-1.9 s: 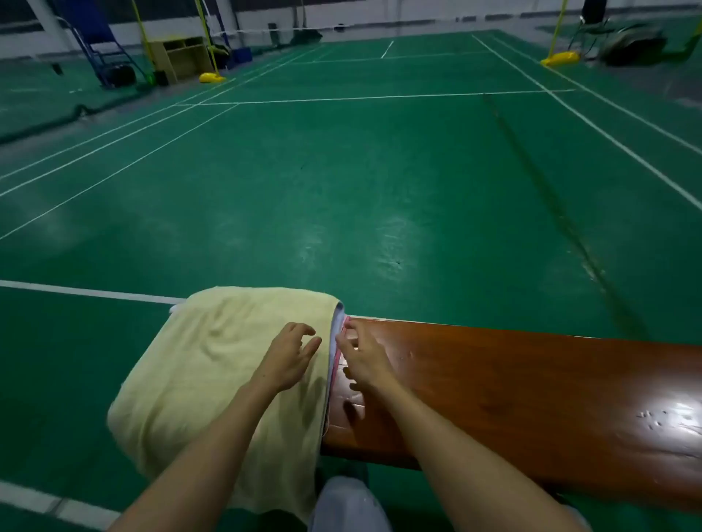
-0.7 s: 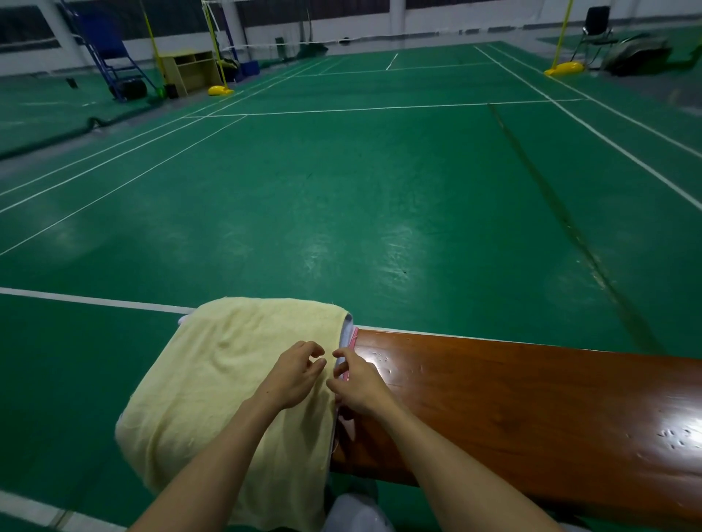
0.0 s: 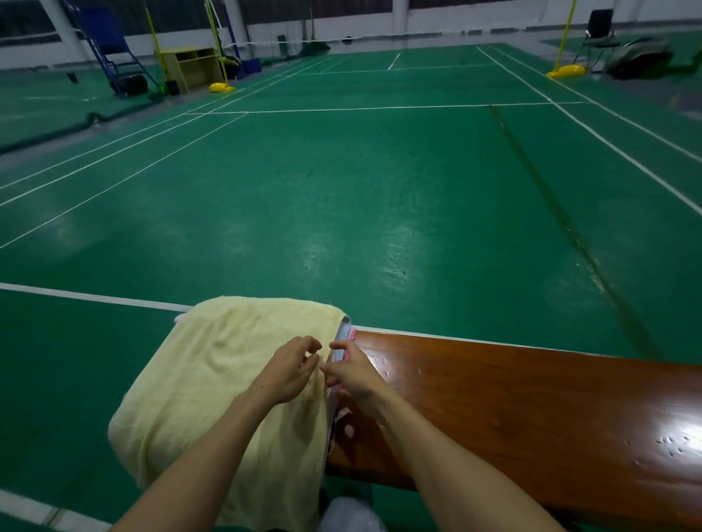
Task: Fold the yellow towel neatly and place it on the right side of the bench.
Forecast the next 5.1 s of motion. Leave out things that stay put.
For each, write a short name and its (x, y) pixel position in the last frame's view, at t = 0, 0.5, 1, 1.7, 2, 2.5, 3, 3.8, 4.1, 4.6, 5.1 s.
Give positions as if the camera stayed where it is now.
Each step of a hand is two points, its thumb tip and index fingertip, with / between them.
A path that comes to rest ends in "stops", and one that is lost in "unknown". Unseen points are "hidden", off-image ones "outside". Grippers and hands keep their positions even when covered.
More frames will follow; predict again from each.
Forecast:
yellow towel: (228, 395) (253, 402) (409, 405) (470, 450) (442, 453) (418, 451) (409, 454) (406, 437) (410, 432) (413, 431) (404, 422)
left hand: (315, 349)/(319, 343) (339, 326)/(339, 315) (515, 329)/(513, 317) (522, 375)/(528, 368) (480, 389)/(483, 377) (439, 380)/(432, 371) (404, 373)/(400, 371) (362, 401)/(350, 396) (359, 393)/(333, 391) (320, 387)/(306, 396) (307, 382)/(298, 393)
right hand: (320, 367)/(327, 346) (345, 339)/(358, 316) (531, 343)/(553, 318) (540, 383)/(557, 359) (486, 391)/(500, 369) (467, 428)/(473, 398) (458, 445)/(456, 422) (463, 422)/(477, 403) (469, 419)/(484, 399) (465, 402)/(483, 390) (453, 366)/(448, 350)

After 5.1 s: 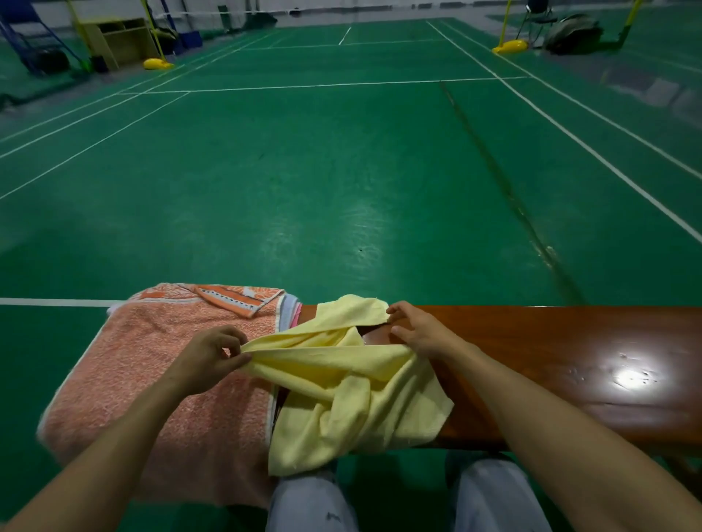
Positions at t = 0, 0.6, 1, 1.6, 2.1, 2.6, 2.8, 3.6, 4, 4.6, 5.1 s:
yellow towel: (346, 384) (349, 381) (353, 383) (359, 380) (359, 380) (358, 380) (357, 380) (371, 385) (389, 382) (420, 304) (415, 231)
left hand: (248, 357)/(237, 367) (247, 352)/(240, 357) (256, 359)/(252, 352) (251, 354)/(257, 349) (258, 362)/(254, 358) (248, 352)/(249, 350) (248, 352)/(249, 348) (265, 335)/(264, 324) (274, 312)/(275, 303) (326, 238)/(325, 230) (331, 229)/(328, 220)
right hand: (391, 327)/(387, 313) (410, 329)/(406, 312) (432, 395)/(429, 332) (444, 388)/(445, 344) (447, 377)/(450, 347) (445, 372)/(449, 347) (447, 365)/(445, 346) (473, 341)/(483, 321) (500, 325)/(517, 305) (497, 225)/(510, 209) (499, 209)/(506, 196)

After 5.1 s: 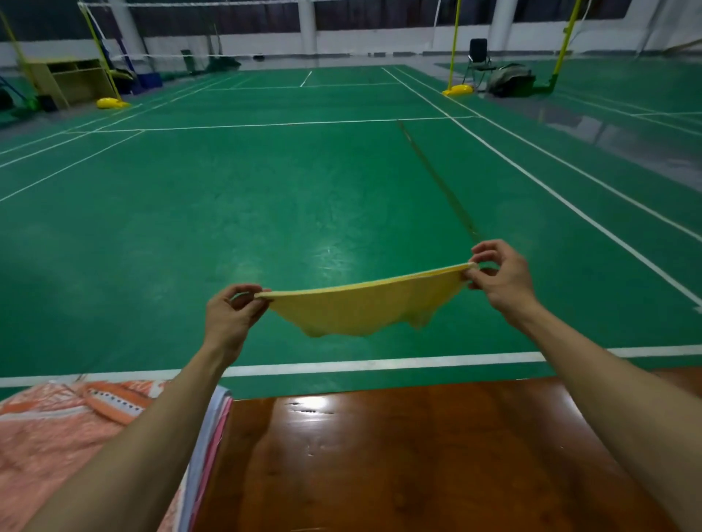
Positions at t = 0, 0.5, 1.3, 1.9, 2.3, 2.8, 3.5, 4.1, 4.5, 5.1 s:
yellow towel: (367, 304) (361, 387) (373, 492) outside (388, 485) (384, 466) (363, 458) (373, 462) (373, 469) (346, 465)
left hand: (266, 301)/(262, 291) (243, 393)/(243, 383) (212, 518)/(217, 503) (211, 531)/(214, 524) (252, 414)/(247, 405) (265, 397)/(259, 389) (469, 415)/(480, 405) (510, 405)/(498, 387) (481, 404)/(480, 384) (369, 404)/(366, 373)
right hand: (464, 269)/(471, 254) (476, 376)/(484, 365) (537, 483)/(555, 497) (546, 502)/(572, 516) (489, 400)/(503, 388) (465, 393)/(479, 380) (531, 481)/(558, 459) (525, 492)/(559, 473) (532, 494)/(564, 477) (404, 520)/(425, 498)

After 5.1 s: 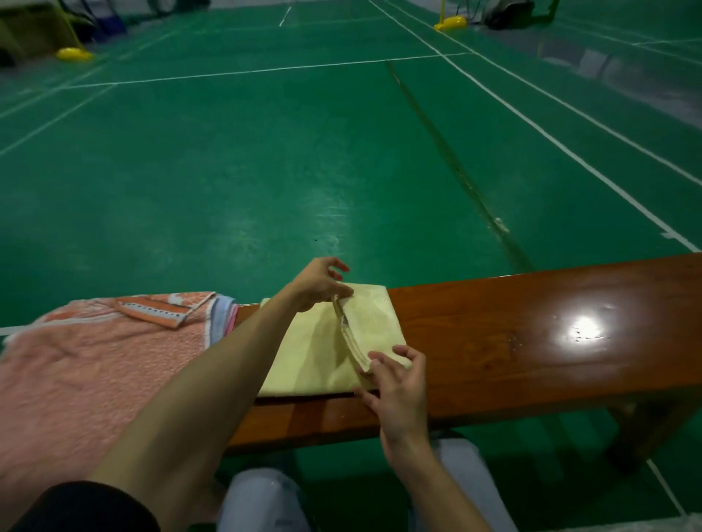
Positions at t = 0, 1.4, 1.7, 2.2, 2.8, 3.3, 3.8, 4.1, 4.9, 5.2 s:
yellow towel: (335, 342) (296, 351) (321, 351) (352, 353) (349, 354) (354, 354) (350, 357) (347, 370) (348, 390) (342, 393)
left hand: (351, 294)/(348, 274) (322, 328)/(343, 307) (317, 343)/(334, 304) (345, 378)/(341, 306) (335, 377)/(335, 304) (332, 292)/(325, 297) (315, 297)/(306, 295) (311, 328)/(299, 317) (313, 371)/(319, 350) (325, 371)/(330, 363)
right hand: (373, 354)/(390, 342) (311, 350)/(317, 330) (317, 364)/(334, 318) (356, 367)/(356, 305) (355, 383)/(368, 302) (385, 296)/(403, 291) (391, 291)/(401, 288) (390, 321)/(407, 302) (380, 376)/(383, 333) (343, 363)/(348, 332)

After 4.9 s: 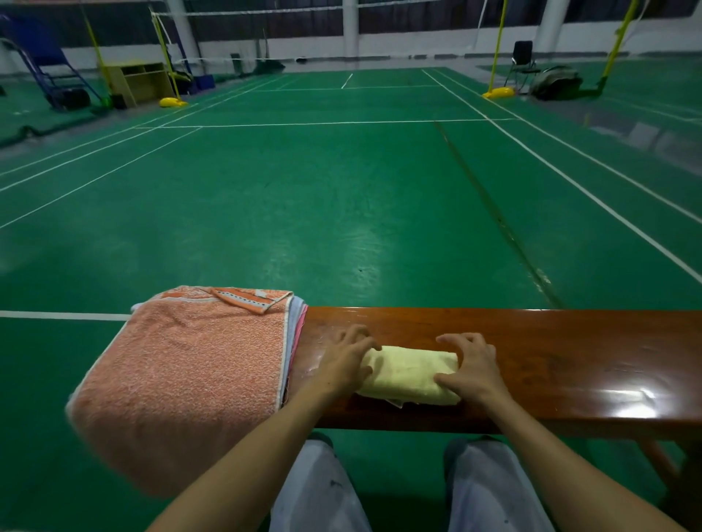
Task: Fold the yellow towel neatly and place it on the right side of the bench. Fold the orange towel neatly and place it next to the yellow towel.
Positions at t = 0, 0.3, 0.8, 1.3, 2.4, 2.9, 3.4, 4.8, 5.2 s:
yellow towel: (409, 374) (404, 375) (402, 372) (507, 349) (658, 346) (647, 346) stops
orange towel: (186, 376) (186, 376) (186, 376) (186, 376) (186, 376) (186, 376) (186, 376) (197, 389) (217, 388)
left hand: (375, 361)/(381, 345) (385, 362)/(389, 358) (392, 377)/(380, 338) (489, 353)/(482, 329) (631, 326)/(628, 311) (506, 332)/(501, 319) (299, 338)/(293, 323) (253, 333)/(253, 324) (270, 310)/(268, 306)
right hand: (432, 373)/(437, 339) (401, 357)/(406, 334) (418, 378)/(419, 351) (519, 354)/(523, 348) (650, 362)/(687, 362) (538, 332)/(555, 327) (326, 349)/(336, 338) (272, 362)/(281, 333) (297, 320)/(310, 299)

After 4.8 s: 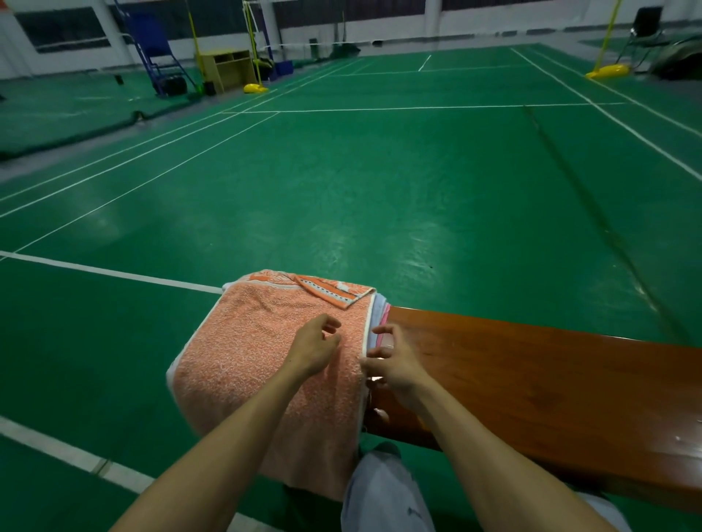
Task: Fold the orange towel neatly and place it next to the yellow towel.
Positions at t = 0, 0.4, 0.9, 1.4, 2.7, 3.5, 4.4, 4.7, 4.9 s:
orange towel: (274, 373) (292, 375) (364, 368) (421, 382) (417, 379) (419, 390) (399, 388) (393, 388) (405, 389)
left hand: (340, 330)/(340, 320) (360, 308)/(358, 304) (440, 329)/(438, 315) (520, 354)/(517, 343) (546, 392)/(540, 381) (481, 363)/(467, 357) (402, 356)/(393, 358) (383, 347)/(378, 352) (374, 345)/(372, 350)
right hand: (360, 365)/(369, 334) (390, 324)/(404, 302) (491, 324)/(507, 312) (582, 355)/(597, 346) (538, 395)/(548, 370) (492, 395)/(499, 396) (464, 373)/(474, 375) (467, 370)/(478, 367) (473, 358)/(486, 350)

